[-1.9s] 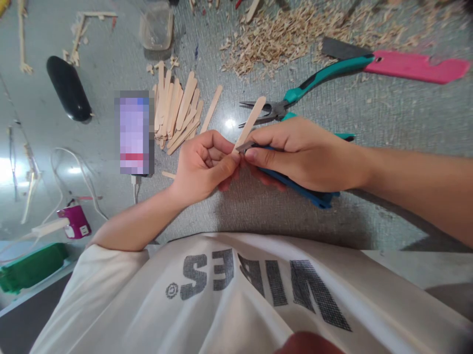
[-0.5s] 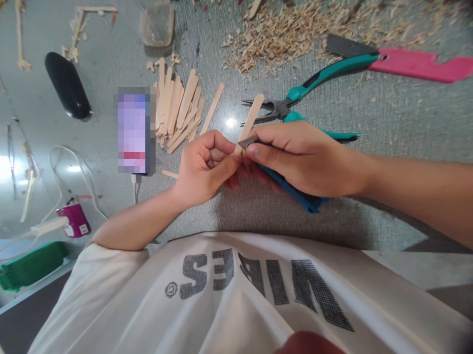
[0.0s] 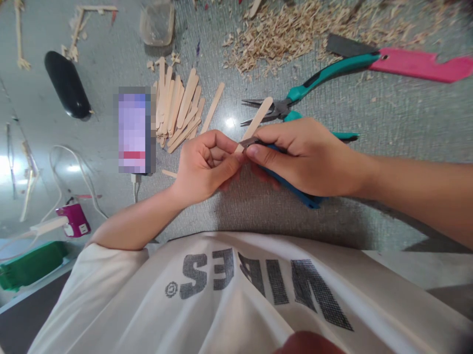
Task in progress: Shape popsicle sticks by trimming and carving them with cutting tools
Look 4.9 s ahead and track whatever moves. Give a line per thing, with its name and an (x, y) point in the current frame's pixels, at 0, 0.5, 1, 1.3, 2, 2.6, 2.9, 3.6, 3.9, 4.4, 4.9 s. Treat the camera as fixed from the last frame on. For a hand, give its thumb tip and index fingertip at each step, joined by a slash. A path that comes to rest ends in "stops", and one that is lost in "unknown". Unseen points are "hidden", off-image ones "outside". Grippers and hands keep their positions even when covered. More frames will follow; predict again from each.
wooden popsicle stick: (254, 123) (256, 127) (256, 125) (257, 123) (259, 142) (252, 152) (254, 152) (250, 154) stops
blue utility knife: (287, 180) (291, 181) (287, 180) (289, 180) (286, 173) (282, 183) (282, 184) (280, 185) (279, 184) stops
left hand: (262, 153)/(229, 160) (263, 159)/(231, 163) (264, 154)/(230, 161) (262, 154)/(231, 159) (252, 175)/(243, 175) (196, 188)/(180, 165) (201, 201)/(191, 183) (191, 204)/(196, 214) (181, 195)/(184, 196) (183, 198)/(183, 188) (145, 193)/(131, 179)
right hand: (244, 153)/(266, 173) (242, 160)/(270, 177) (242, 156)/(265, 173) (240, 159)/(264, 174) (255, 123)/(269, 142) (254, 133)/(267, 143) (253, 134)/(266, 143) (247, 136)/(265, 147) (246, 135)/(262, 149) stops

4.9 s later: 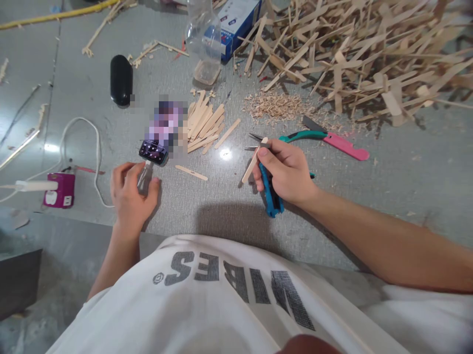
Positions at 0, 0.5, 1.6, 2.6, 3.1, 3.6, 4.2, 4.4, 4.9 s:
wooden popsicle stick: (253, 162) (254, 162) (254, 163) (250, 147) (255, 146) stops
blue utility knife: (268, 184) (268, 185) (271, 186) (271, 189) (277, 194) (275, 189) stops
left hand: (154, 178)/(147, 162) (159, 180)/(156, 161) (165, 176)/(158, 165) (258, 157)/(245, 162) (254, 160)/(242, 170) (254, 164)/(237, 173) (261, 156)/(239, 163) (260, 157)/(237, 164) (257, 157)/(237, 162)
right hand: (257, 147)/(261, 164) (257, 147)/(261, 165) (260, 148)/(261, 165) (247, 163)/(251, 175) (245, 168)/(252, 180) (243, 163)/(253, 180) (243, 160)/(248, 171) (245, 160)/(250, 172) (247, 162)/(250, 177)

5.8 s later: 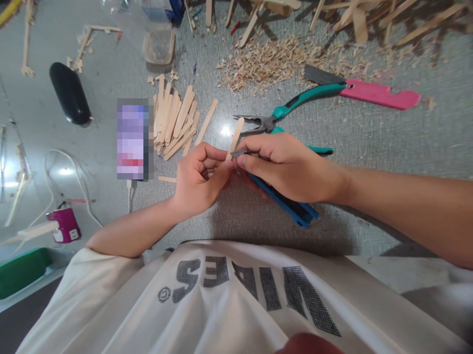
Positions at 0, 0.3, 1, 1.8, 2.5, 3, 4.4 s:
wooden popsicle stick: (236, 140) (236, 142) (239, 139) (239, 144) stops
left hand: (239, 161)/(224, 164) (241, 167)/(226, 169) (242, 163)/(224, 165) (244, 165)/(223, 169) stops
right hand: (235, 161)/(244, 177) (236, 162)/(254, 179) (231, 165)/(246, 179) (235, 168)/(253, 181) (233, 166)/(248, 177) (234, 169)/(254, 181) (238, 165)/(258, 181)

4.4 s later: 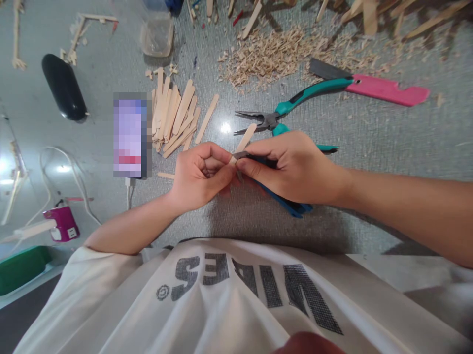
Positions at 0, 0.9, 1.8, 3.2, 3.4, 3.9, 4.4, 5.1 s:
blue utility knife: (275, 191) (276, 186) (280, 190) (295, 210) (295, 210) (295, 205) (287, 196) (281, 196)
right hand: (239, 163)/(260, 180) (236, 161)/(252, 178) (237, 165)/(250, 178) (237, 170)/(258, 192) (236, 171)/(257, 191) (236, 170)/(255, 191) (224, 170)/(246, 191) (228, 168)/(245, 186)

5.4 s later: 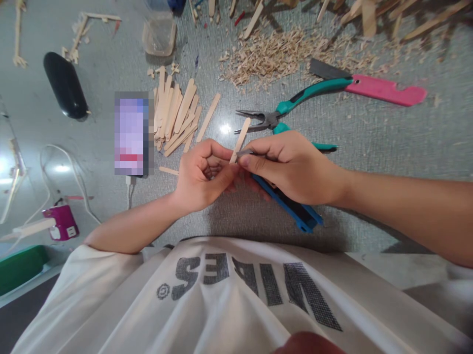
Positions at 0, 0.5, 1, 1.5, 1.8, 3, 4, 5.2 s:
wooden popsicle stick: (240, 141) (244, 142) (243, 139) (246, 137) (246, 138) (246, 137) (237, 150) (238, 160)
blue utility knife: (282, 197) (283, 196) (280, 192) (280, 193) (280, 193) (284, 195) (277, 193) (213, 159)
left hand: (248, 165)/(228, 163) (247, 167)/(227, 167) (247, 163)/(227, 164) (248, 158)/(226, 162) (249, 157)/(224, 163) (250, 156)/(224, 162) (240, 155)/(226, 151) (223, 154)/(210, 156)
right hand: (235, 163)/(251, 183) (234, 164)/(251, 187) (235, 163)/(246, 184) (235, 161)/(244, 178) (238, 162)/(255, 180) (237, 161)/(251, 180) (231, 162)/(252, 177) (297, 116)/(292, 117)

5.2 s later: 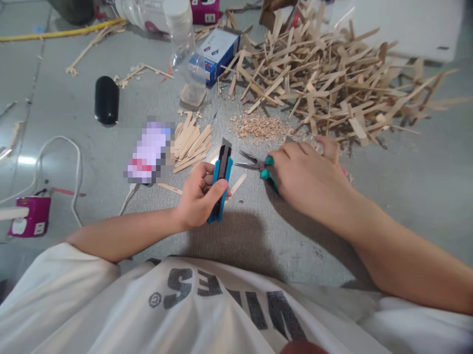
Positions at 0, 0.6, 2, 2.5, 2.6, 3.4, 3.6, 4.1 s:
blue utility knife: (220, 181) (212, 182) (216, 172) (218, 171) stops
teal needle-nose pliers: (269, 168) (278, 160) (259, 169) stops
left hand: (230, 178)/(215, 179) (208, 167)/(218, 179) (232, 186)/(222, 154) (230, 184)/(225, 151) (229, 185)/(226, 153) (226, 172)/(225, 159) (227, 176)/(225, 158) (227, 177)/(225, 157)
right hand: (278, 167)/(274, 167) (271, 169)/(275, 165) (249, 171)/(242, 171) (250, 169)/(245, 173) stops

